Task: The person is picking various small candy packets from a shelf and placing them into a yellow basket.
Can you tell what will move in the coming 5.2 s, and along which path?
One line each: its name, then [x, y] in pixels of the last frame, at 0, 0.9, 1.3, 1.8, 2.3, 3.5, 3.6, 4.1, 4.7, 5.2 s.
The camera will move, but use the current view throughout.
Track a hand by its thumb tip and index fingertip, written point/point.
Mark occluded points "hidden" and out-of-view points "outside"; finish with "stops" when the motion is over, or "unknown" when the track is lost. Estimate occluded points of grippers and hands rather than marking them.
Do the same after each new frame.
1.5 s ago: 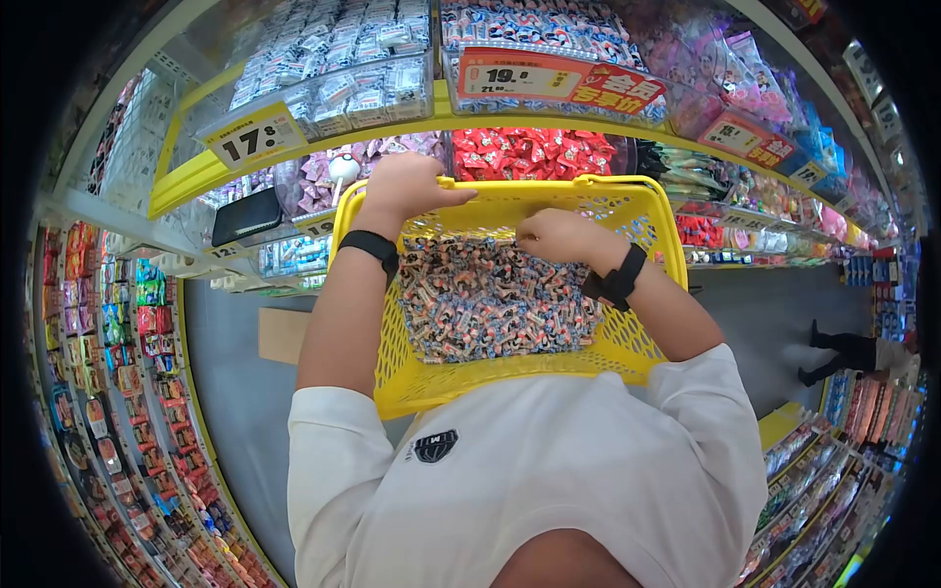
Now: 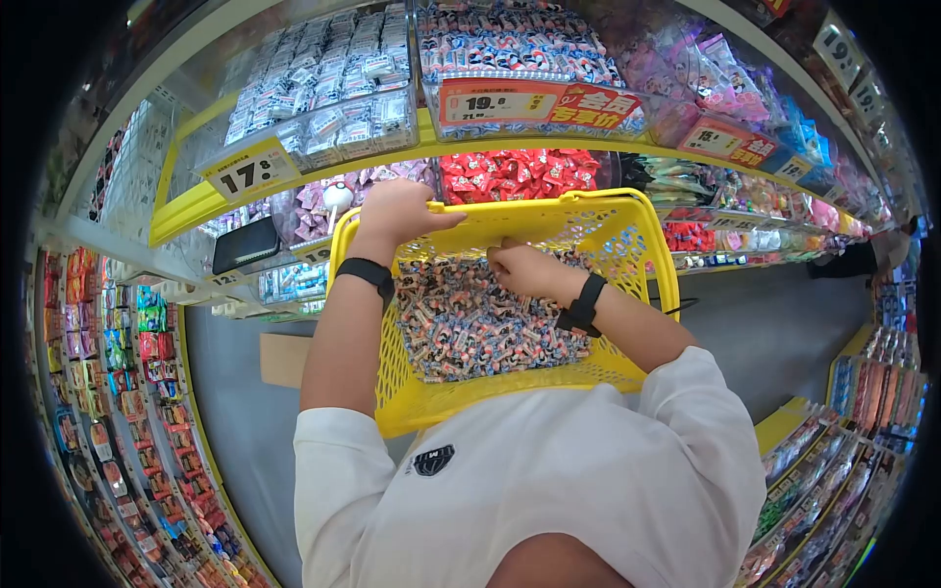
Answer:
handful of small blue-and-white candy packets: [500, 269] [626, 70] [618, 31] hidden hidden hidden hidden hidden hidden hidden
handful of small blue-and-white candy packets: hidden hidden hidden hidden hidden hidden hidden hidden [490, 282] [529, 239]
right hand: [502, 275]/[500, 270] [619, 80]/[607, 66] [606, 33]/[602, 31] [581, 55]/[590, 59] [587, 42]/[592, 44] [496, 269]/[499, 266] [491, 277]/[495, 274] [481, 298]/[477, 294] [499, 281]/[479, 282] [520, 242]/[505, 238]

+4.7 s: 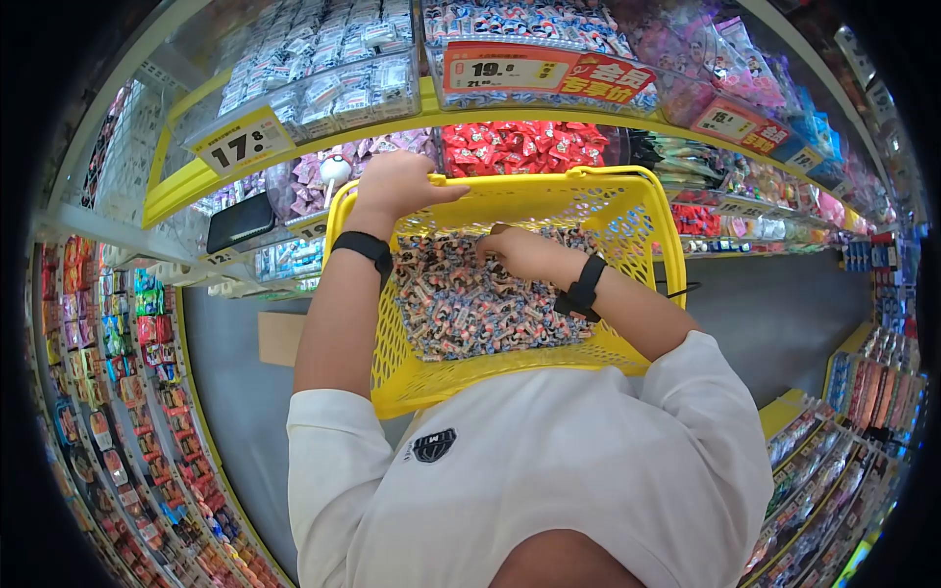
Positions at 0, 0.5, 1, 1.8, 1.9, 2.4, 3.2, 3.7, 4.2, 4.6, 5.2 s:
handful of small blue-and-white candy packets: [493, 259] [534, 214] [660, 61] hidden hidden hidden hidden hidden hidden hidden hidden
right hand: [502, 258]/[480, 258] [526, 217]/[509, 212] [645, 63]/[635, 48] [616, 14]/[624, 19] [615, 16]/[624, 20] [607, 26]/[627, 34] [606, 19]/[615, 30] [602, 35]/[610, 42] [603, 21]/[608, 25] [625, 8]/[630, 11] [546, 203]/[553, 199]

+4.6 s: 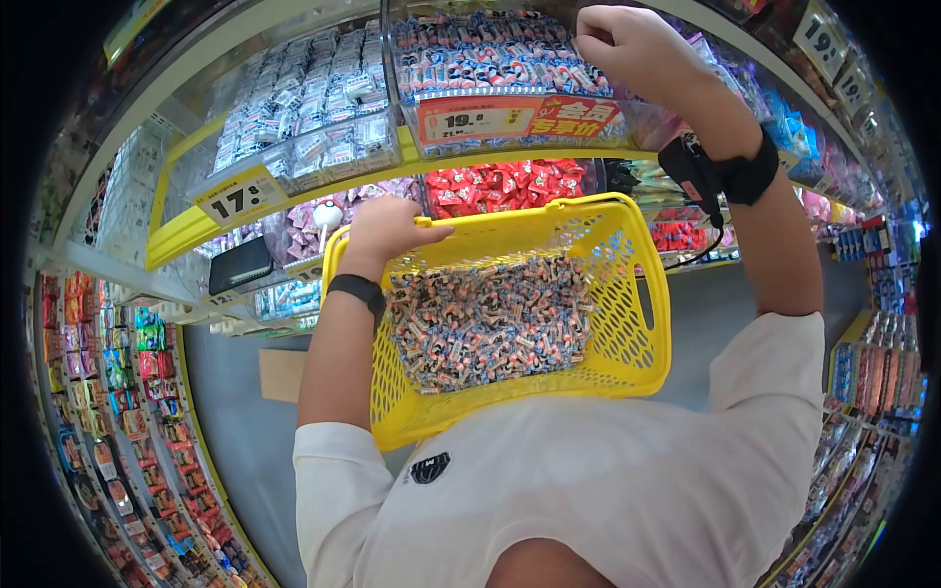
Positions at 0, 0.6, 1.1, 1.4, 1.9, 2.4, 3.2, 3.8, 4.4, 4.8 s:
handful of small blue-and-white candy packets: hidden hidden hidden hidden hidden [495, 276] [582, 185] [608, 48] hidden hidden
right hand: [584, 44]/[590, 45] [523, 241]/[531, 236] [502, 290]/[504, 285] [502, 304]/[498, 289] [504, 306]/[499, 294] [501, 290]/[498, 284] [568, 189]/[556, 173] [599, 58]/[596, 56] [578, 62]/[589, 57] [580, 69]/[595, 68]

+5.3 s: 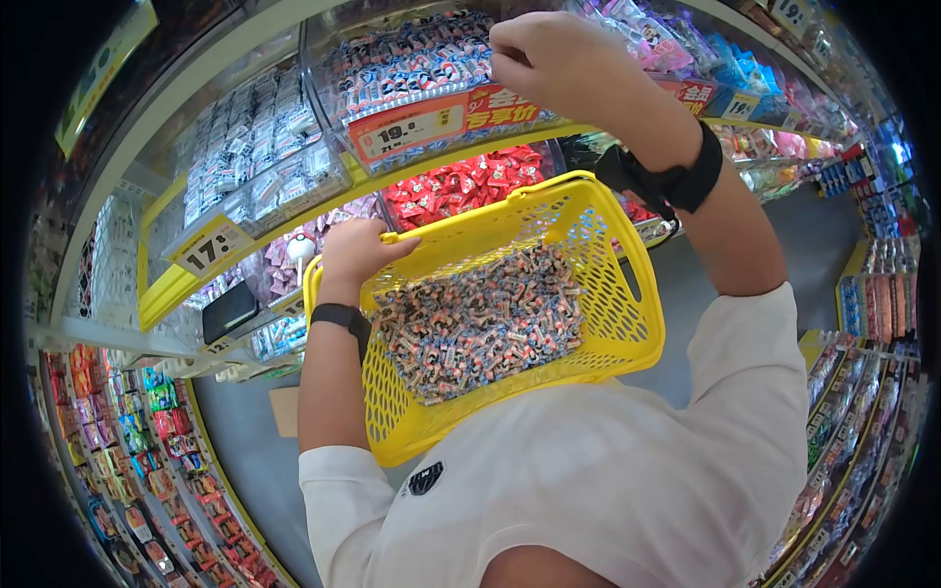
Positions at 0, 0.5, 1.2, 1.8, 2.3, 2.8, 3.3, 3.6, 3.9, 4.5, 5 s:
handful of small blue-and-white candy packets: hidden hidden hidden hidden [454, 277] [421, 142] [379, 38] hidden hidden hidden hidden
right hand: [502, 61]/[510, 58] [472, 252]/[482, 249] [490, 309]/[477, 302] [492, 290]/[482, 284] [457, 284]/[452, 280] [435, 169]/[413, 150] [381, 51]/[377, 51] [354, 43]/[356, 48] [344, 40]/[353, 50] [339, 65]/[346, 66] [337, 69]/[337, 75]

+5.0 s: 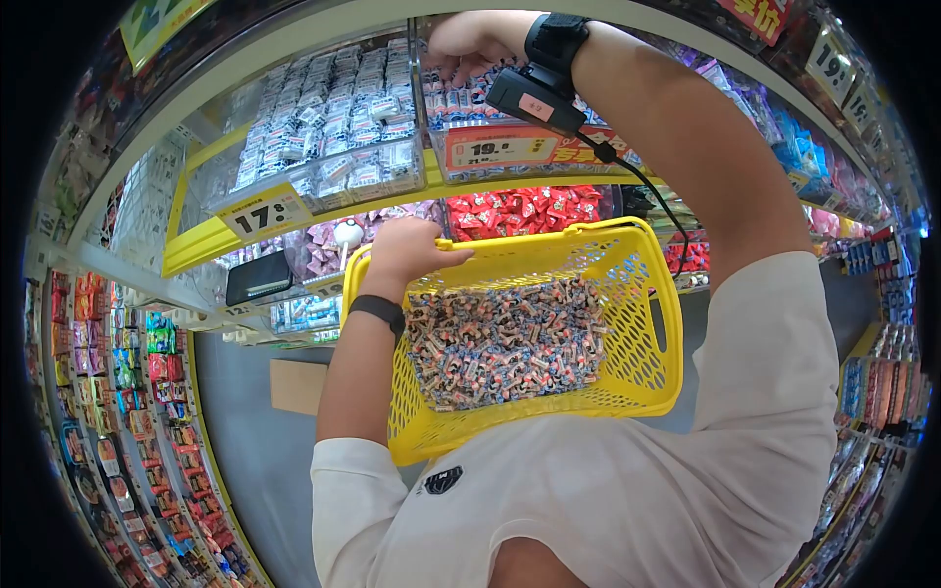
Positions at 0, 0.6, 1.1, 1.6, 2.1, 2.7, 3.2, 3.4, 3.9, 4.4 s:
left hand: [467, 258]/[426, 249] [467, 257]/[426, 247] [468, 256]/[426, 247] [468, 256]/[426, 249] [468, 256]/[426, 250] [465, 253]/[432, 235] [496, 308]/[480, 306] [475, 312]/[466, 310] [464, 309]/[463, 304] [536, 303]/[542, 284]
right hand: [426, 63]/[423, 70] [482, 67]/[497, 71] [511, 270]/[514, 263] [483, 318]/[484, 312] [499, 300]/[501, 294] [577, 245]/[579, 225] stops

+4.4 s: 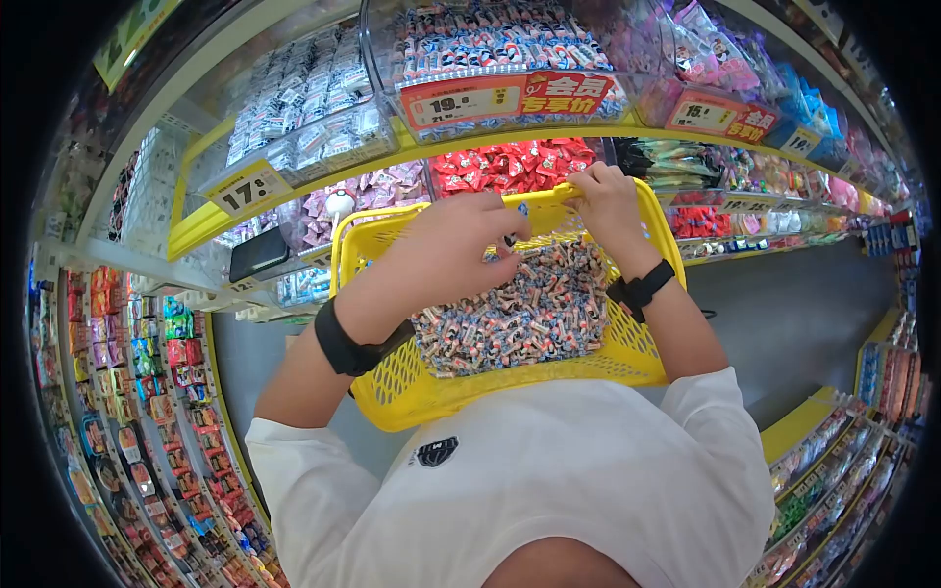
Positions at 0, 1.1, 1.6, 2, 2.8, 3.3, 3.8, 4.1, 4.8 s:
left hand: [510, 259]/[516, 239] [486, 8]/[476, 12] [464, 10]/[448, 12] [475, 22]/[440, 26] [459, 36]/[427, 33] [457, 35]/[427, 36] [452, 39]/[424, 37] [453, 36]/[422, 41] [473, 45]/[452, 41]

